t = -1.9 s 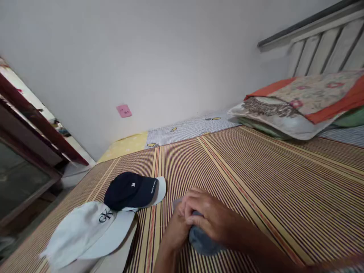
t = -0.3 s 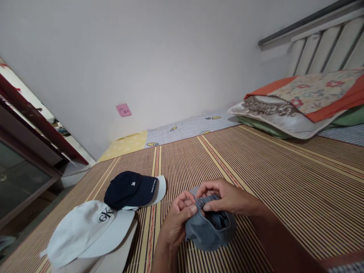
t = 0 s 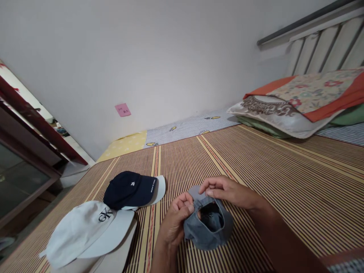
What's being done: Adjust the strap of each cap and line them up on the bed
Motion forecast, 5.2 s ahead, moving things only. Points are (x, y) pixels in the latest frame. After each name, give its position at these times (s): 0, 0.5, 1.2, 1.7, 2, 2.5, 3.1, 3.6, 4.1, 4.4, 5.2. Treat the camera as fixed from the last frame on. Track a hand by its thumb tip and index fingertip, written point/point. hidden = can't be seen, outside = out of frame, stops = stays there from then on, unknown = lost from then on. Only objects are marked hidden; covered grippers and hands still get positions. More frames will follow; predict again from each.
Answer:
gray "Always" baseball cap: (208, 222) (208, 224) (210, 224) (210, 225) (210, 226) (212, 227) (213, 228) (215, 227) (215, 227) (211, 226) (210, 230)
left hand: (195, 206)/(191, 207) (196, 204)/(191, 207) (198, 205)/(194, 204) (199, 207)/(199, 210) (199, 209)/(201, 212) (197, 209)/(199, 208) (196, 199)/(192, 204) (198, 199)/(195, 210) (195, 201)/(191, 210) (191, 204)/(190, 208) (192, 205)/(192, 209)
right hand: (205, 194)/(202, 196) (207, 213)/(198, 200) (205, 209)/(197, 201) (204, 209)/(197, 203) (206, 211)/(197, 205) (206, 208)/(193, 203) (203, 206)/(199, 198) (204, 206)/(202, 197) (207, 208)/(202, 199) (208, 204)/(201, 202) (204, 207)/(196, 196)

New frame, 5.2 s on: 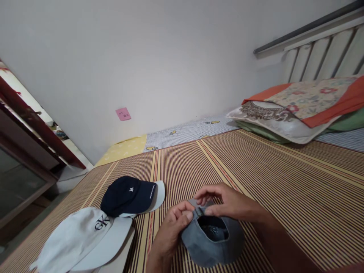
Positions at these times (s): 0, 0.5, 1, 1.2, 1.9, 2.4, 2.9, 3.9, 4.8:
gray "Always" baseball cap: (212, 240) (214, 239) (214, 239) (214, 239) (213, 243) (212, 241) (207, 238) (204, 222) (217, 258)
left hand: (192, 213)/(193, 218) (193, 212)/(190, 217) (196, 211)/(190, 216) (195, 210)/(190, 211) (197, 210)/(195, 216) (197, 210)/(197, 216) (192, 211)/(193, 208) (182, 216)/(182, 220) (165, 225)/(169, 230)
right hand: (204, 215)/(196, 203) (203, 218)/(197, 209) (202, 222)/(195, 212) (202, 219)/(196, 211) (207, 213)/(201, 214) (205, 212)/(201, 210) (200, 210)/(203, 216) (214, 183)/(211, 182) (237, 201)/(232, 203)

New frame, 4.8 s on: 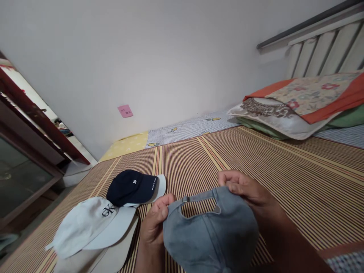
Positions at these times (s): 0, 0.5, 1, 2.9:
gray "Always" baseball cap: (210, 234) outside outside hidden
left hand: (166, 208)/(170, 214) outside outside unknown
right hand: (230, 187)/(226, 190) outside outside/(278, 268) unknown

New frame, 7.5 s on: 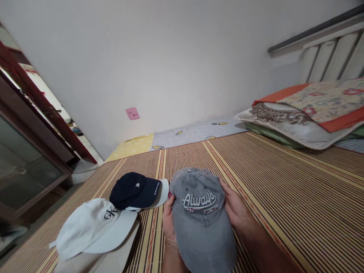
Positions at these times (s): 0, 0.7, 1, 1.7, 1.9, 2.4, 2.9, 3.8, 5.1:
gray "Always" baseball cap: (202, 218) (214, 215) (214, 213) (204, 215) (204, 216) (206, 217) (209, 220) (219, 225) (195, 209)
left hand: (176, 195)/(180, 189) (186, 198)/(181, 194) (188, 197)/(188, 188) (182, 201)/(185, 192) (181, 201)/(182, 191) (184, 202)/(185, 193) (194, 209)/(199, 202) (199, 206)/(206, 203) unknown
right hand: (217, 177)/(207, 177) (226, 172)/(214, 172) (228, 170)/(213, 174) (215, 181)/(211, 184) (214, 181)/(208, 183) (211, 183)/(205, 182) (222, 173)/(218, 170) (217, 179)/(213, 177) (206, 187)/(202, 184)

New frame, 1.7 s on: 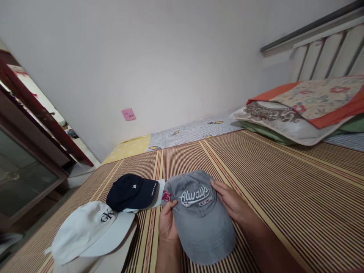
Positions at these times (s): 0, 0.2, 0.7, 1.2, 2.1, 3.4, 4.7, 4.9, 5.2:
gray "Always" baseball cap: (200, 213) (199, 214) (202, 215) (204, 218) (214, 222) (191, 208) (202, 201) stops
left hand: (179, 200)/(180, 192) (177, 200)/(178, 191) (180, 202)/(181, 192) (190, 208)/(195, 201) (195, 205)/(202, 201) unknown
right hand: (210, 179)/(206, 182) (209, 180)/(204, 181) (206, 181)/(201, 181) (217, 172)/(212, 168) (211, 178)/(207, 175) (202, 186)/(198, 183) (209, 182)/(206, 180) (209, 183)/(209, 185) (208, 184)/(208, 184)

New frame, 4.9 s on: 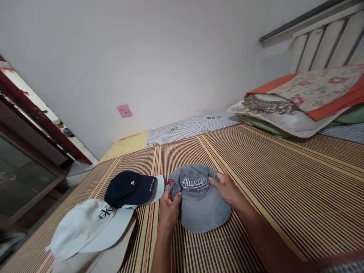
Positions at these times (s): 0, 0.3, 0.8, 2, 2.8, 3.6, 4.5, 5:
gray "Always" baseball cap: (199, 196) (198, 196) (199, 194) (200, 202) (189, 207) (214, 214) (222, 226) (213, 219)
left hand: (184, 191)/(179, 183) (182, 191)/(179, 183) (174, 186)/(177, 182) (178, 194)/(177, 187) (164, 192)/(166, 187) (169, 183)/(171, 192) (196, 218)/(197, 213) (180, 198)/(180, 195)
right hand: (206, 178)/(206, 179) (206, 179)/(206, 179) (208, 174)/(203, 173) (213, 169)/(208, 168) (203, 185)/(198, 182) (220, 185)/(208, 178) (219, 193)/(207, 184) (209, 192)/(203, 190)

